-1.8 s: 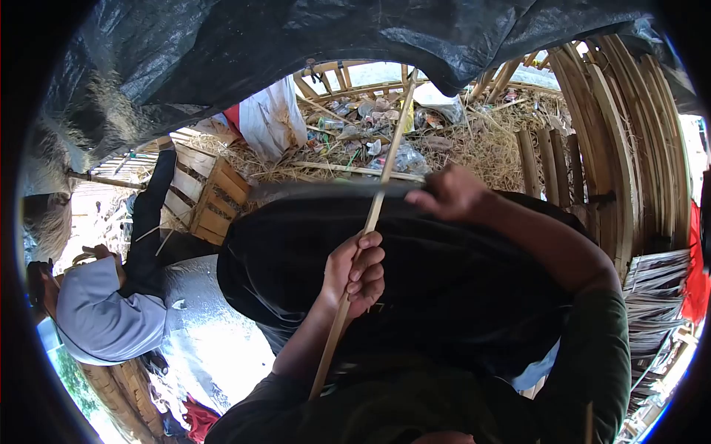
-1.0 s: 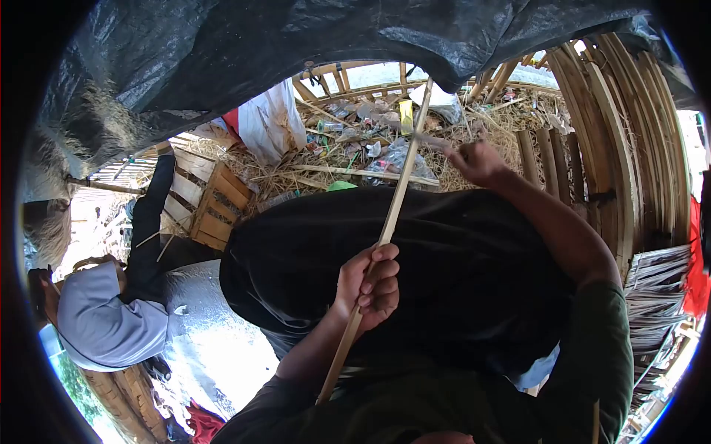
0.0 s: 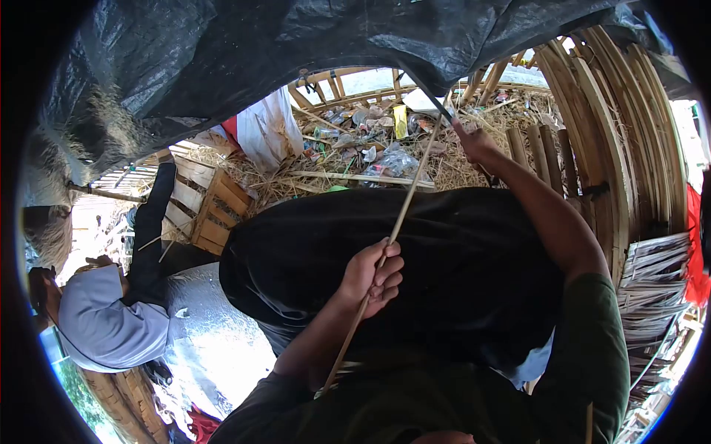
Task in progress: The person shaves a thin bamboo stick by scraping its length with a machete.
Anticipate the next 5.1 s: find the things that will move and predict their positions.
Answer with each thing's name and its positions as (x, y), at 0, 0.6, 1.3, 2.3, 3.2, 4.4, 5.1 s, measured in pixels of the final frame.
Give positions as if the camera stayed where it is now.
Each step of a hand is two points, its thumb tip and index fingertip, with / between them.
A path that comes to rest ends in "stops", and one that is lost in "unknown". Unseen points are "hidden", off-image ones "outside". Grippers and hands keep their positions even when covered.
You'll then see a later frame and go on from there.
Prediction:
thin bamboo stick: (392, 241) (396, 258) (388, 268) (387, 255) (385, 251) (383, 242) (385, 248)
machete: (444, 113) (432, 121) (430, 136) (377, 205) (398, 165) (394, 143) (419, 116)
left hand: (390, 239)/(392, 255) (401, 227)/(409, 255) (404, 232)/(403, 262) (389, 225)/(388, 248) (385, 228)/(386, 253) (382, 227)/(377, 251) (385, 233)/(380, 260)
right hand: (450, 124)/(466, 149) (428, 162)/(434, 169) (426, 172)/(434, 181) (410, 212)/(436, 208) (424, 172)/(443, 169) (431, 163)/(448, 164) (439, 145)/(457, 142)

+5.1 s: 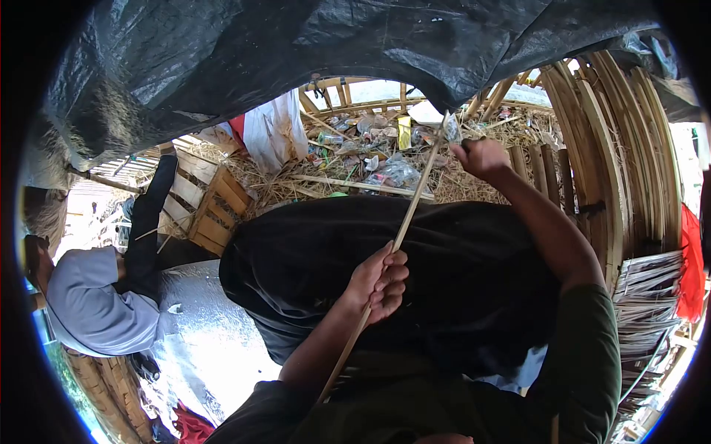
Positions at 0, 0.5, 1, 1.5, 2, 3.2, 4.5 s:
machete: (428, 130) (426, 130) (418, 142) (406, 174) (406, 183) (427, 155) (433, 125)
right hand: (446, 159)/(463, 157) (451, 155)/(464, 153) (448, 163)/(462, 158) (444, 179)/(452, 167) (446, 179)/(457, 169) (463, 155)/(477, 148) (464, 171)/(476, 174)

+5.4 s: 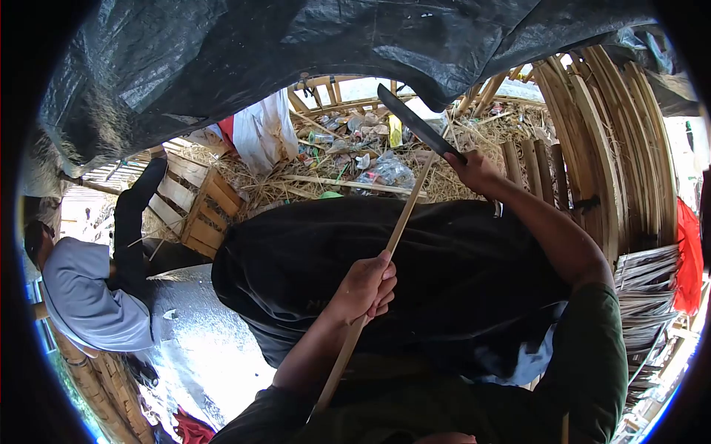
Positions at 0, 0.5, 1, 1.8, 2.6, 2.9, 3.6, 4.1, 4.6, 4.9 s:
machete: (428, 134) (413, 135) (385, 166) (408, 142) (397, 153) (404, 148) (412, 140) (383, 184) (387, 179) (375, 203)
left hand: (385, 246)/(386, 277) (376, 235)/(378, 263) (377, 235)/(376, 261) (377, 234)/(378, 262) (382, 225)/(382, 253) (383, 228)/(384, 253) (382, 229)/(381, 252) (386, 230)/(384, 253) (387, 232)/(388, 254) (391, 233)/(393, 255)
right hand: (445, 155)/(460, 173) (431, 159)/(445, 171) (418, 177)/(437, 182) (428, 160)/(447, 172) (420, 177)/(441, 182) (422, 175)/(445, 185) (425, 162)/(446, 173) (418, 195)/(436, 198) (413, 198)/(436, 198) (406, 219)/(425, 217)

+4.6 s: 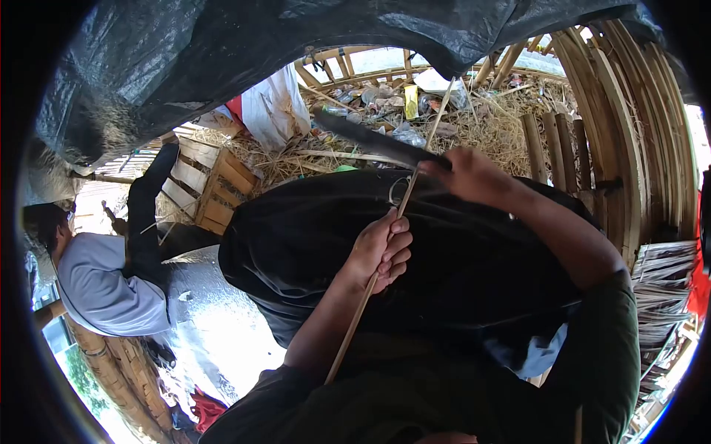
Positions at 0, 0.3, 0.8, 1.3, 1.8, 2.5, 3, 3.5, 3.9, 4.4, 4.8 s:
thin bamboo stick: (394, 228) (400, 230) (404, 230) (408, 233) (421, 234) (392, 232) (383, 227) (372, 227) (379, 233) (386, 240) (399, 243)
machete: (397, 151) (383, 177) (394, 174) (441, 94) (459, 89) (364, 206) (355, 211) (360, 193) (364, 201) (366, 206) (412, 155)
left hand: (395, 208)/(396, 233) (399, 209)/(401, 234) (406, 210)/(408, 232) (413, 213)/(413, 235) (423, 220)/(422, 244) (395, 210)/(395, 230) (385, 207)/(384, 226) (376, 203)/(376, 222) (385, 214)/(384, 227) (393, 215)/(393, 231) (404, 221)/(404, 238)
right hand: (425, 171)/(449, 171) (416, 194)/(438, 192) (415, 191)/(450, 211) (474, 136)/(496, 156) (474, 107)/(500, 118) (425, 211)/(438, 202) (421, 205)/(428, 196) (428, 195)/(429, 180) (433, 211)/(427, 191) (427, 210)/(421, 194) (452, 175)/(449, 163)

